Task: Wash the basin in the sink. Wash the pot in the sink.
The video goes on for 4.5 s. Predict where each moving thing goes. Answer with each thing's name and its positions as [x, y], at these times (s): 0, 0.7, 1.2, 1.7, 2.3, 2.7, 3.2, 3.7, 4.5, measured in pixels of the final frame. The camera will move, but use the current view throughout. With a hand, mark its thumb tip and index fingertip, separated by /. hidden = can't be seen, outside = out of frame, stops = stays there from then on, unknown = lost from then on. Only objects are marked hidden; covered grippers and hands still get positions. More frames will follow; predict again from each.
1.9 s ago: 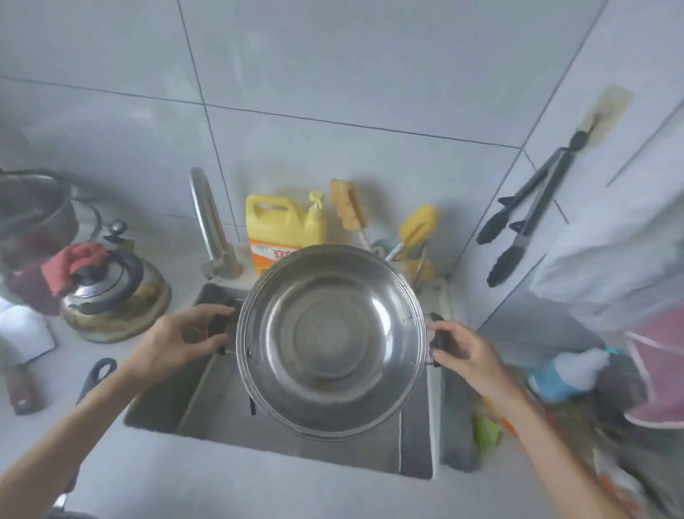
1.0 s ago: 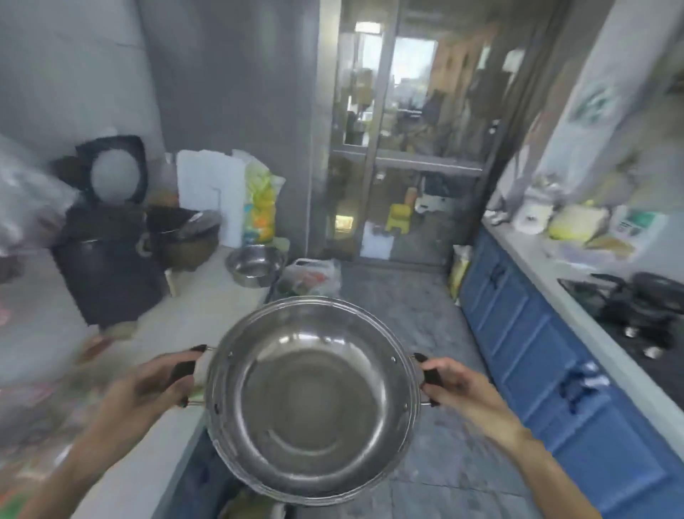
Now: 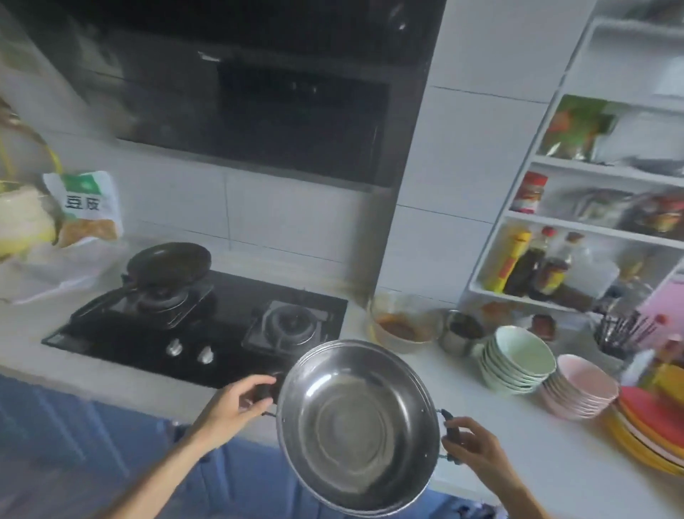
stainless steel basin with two handles: [357, 427] [373, 376] [382, 348] [382, 348] hidden hidden hidden hidden hidden

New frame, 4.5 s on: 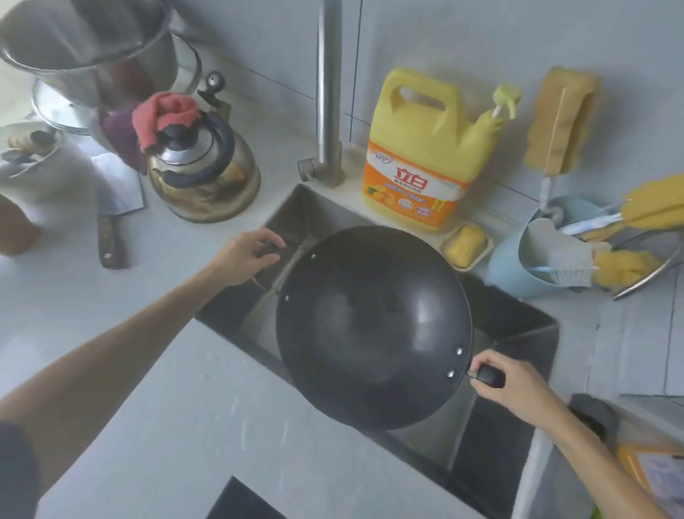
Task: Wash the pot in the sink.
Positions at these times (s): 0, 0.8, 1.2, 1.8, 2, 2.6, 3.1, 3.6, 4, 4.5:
black wok with long handle: [374, 327] [350, 317] [348, 317] [353, 322] [353, 321] [349, 319] [344, 321] [336, 317] [343, 296] [311, 313]
left hand: [275, 259]/[281, 253] [276, 261]/[283, 256] [283, 265]/[288, 255] [311, 176]/[307, 173] [303, 177]/[296, 177] [275, 283]/[281, 261] [261, 268]/[277, 266] [232, 259]/[249, 252] [220, 262]/[235, 246] [195, 237]/[209, 223]
right hand: [473, 388]/[475, 378] [429, 365]/[428, 357] [424, 360]/[424, 351] [421, 364]/[423, 356] [419, 364]/[421, 357] [419, 366]/[420, 355] [420, 367]/[416, 354] [437, 350]/[433, 341] [459, 334]/[454, 321] [436, 350]/[433, 342]

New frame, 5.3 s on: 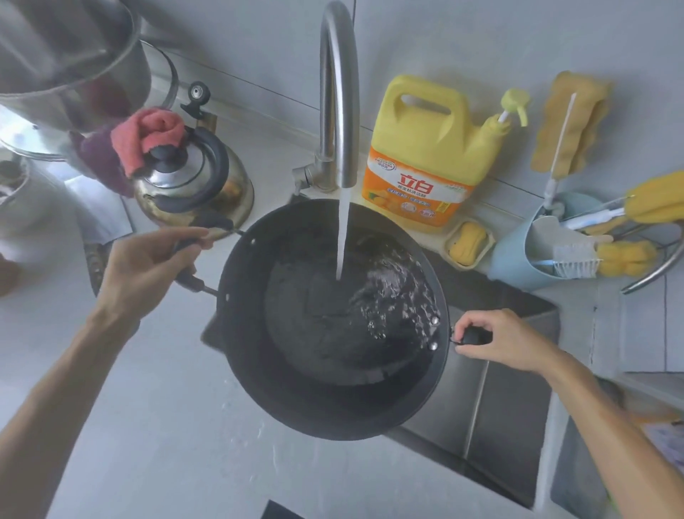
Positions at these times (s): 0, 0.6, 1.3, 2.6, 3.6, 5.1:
black wok with long handle: [332, 319] [372, 317] [378, 331] [353, 282] [370, 273] [361, 304]
left hand: [197, 248]/[208, 232] [233, 295]/[240, 281] [243, 303]/[253, 299] [235, 271]/[237, 254] [244, 264]/[246, 249] [248, 271]/[258, 269]
right hand: [458, 353]/[458, 345] [492, 337]/[488, 325] [501, 337]/[497, 327] [442, 328]/[455, 314] [454, 327]/[462, 327] [458, 333]/[454, 313]

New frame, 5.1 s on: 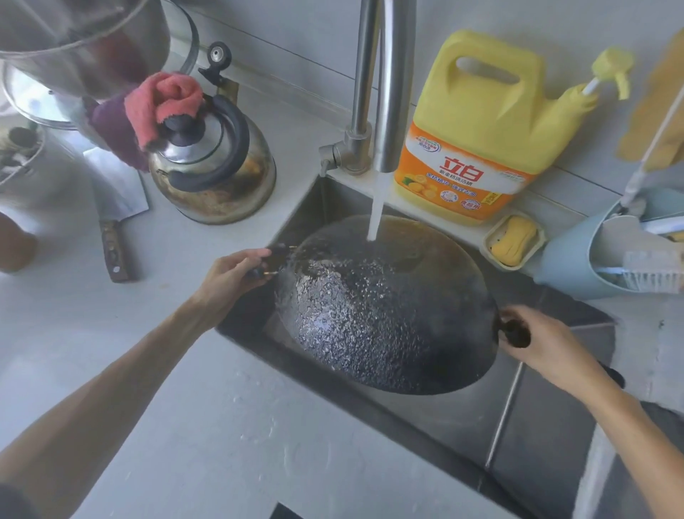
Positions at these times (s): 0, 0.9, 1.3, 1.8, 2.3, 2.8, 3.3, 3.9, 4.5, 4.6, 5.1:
black wok with long handle: [388, 304] [362, 286] [373, 298] [368, 291] [386, 287] [372, 284] [369, 276] [386, 294] [357, 290] [363, 290] [402, 276]
left hand: [265, 259]/[276, 258] [229, 245]/[243, 231] [234, 276]/[249, 272] [230, 224]/[249, 220] [251, 238]/[268, 227] [230, 253]/[245, 240] [236, 200]/[257, 183] [249, 263]/[269, 250] [209, 232]/[232, 232] [212, 226]/[232, 240] [271, 268]/[264, 274]
right hand: [496, 344]/[493, 321] [463, 330]/[457, 308] [488, 315]/[480, 289] [466, 339]/[462, 317] [500, 326]/[489, 300] [502, 315]/[493, 281] [470, 342]/[460, 312] [507, 329]/[511, 301] [472, 328]/[465, 302] [483, 338]/[471, 310] [518, 353]/[517, 344]

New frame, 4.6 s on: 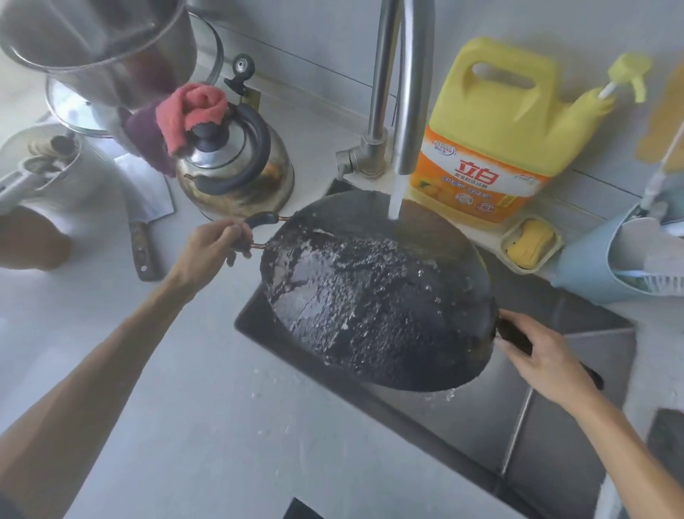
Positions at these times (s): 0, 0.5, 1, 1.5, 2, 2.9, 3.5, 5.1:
black wok with long handle: [378, 290] [417, 277] [405, 306] [406, 318] [404, 322] [404, 328] [404, 325] [586, 251]
left hand: [235, 227]/[253, 240] [290, 268]/[283, 273] [292, 279]/[278, 285] [303, 288]/[288, 290] [310, 290]/[297, 282] [352, 181]/[352, 173] [310, 313]/[312, 304] [267, 239]/[294, 226]
right hand: [498, 340]/[486, 311] [534, 355]/[533, 346] [516, 356]/[512, 328] [506, 361]/[496, 340] [494, 351]/[485, 333] [494, 354]/[485, 335] [490, 350]/[487, 331] outside

